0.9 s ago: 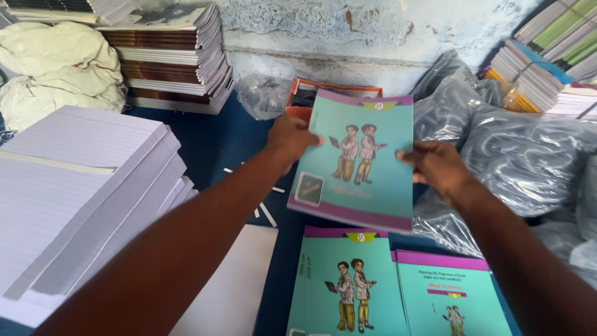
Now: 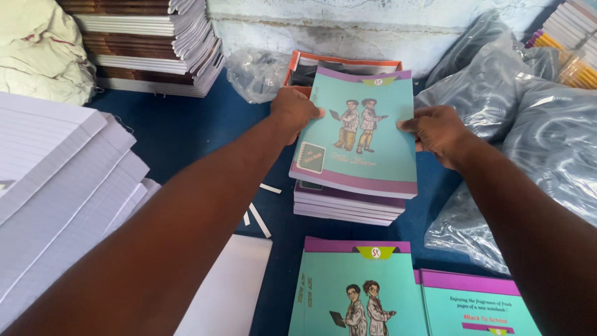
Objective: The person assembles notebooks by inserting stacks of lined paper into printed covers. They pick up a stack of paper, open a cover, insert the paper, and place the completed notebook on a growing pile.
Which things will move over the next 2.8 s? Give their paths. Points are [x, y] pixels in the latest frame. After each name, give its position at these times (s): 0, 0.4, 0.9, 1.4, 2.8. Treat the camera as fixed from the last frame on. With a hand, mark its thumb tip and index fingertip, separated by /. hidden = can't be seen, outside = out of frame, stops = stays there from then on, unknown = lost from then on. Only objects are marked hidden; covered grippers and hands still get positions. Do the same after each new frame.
left hand: [322, 111]/[311, 106] [324, 120]/[318, 118] [322, 125]/[315, 120] stops
right hand: [400, 122]/[403, 121] [397, 126]/[401, 124] [391, 135]/[394, 136] [393, 134]/[396, 134] [392, 141]/[400, 138]

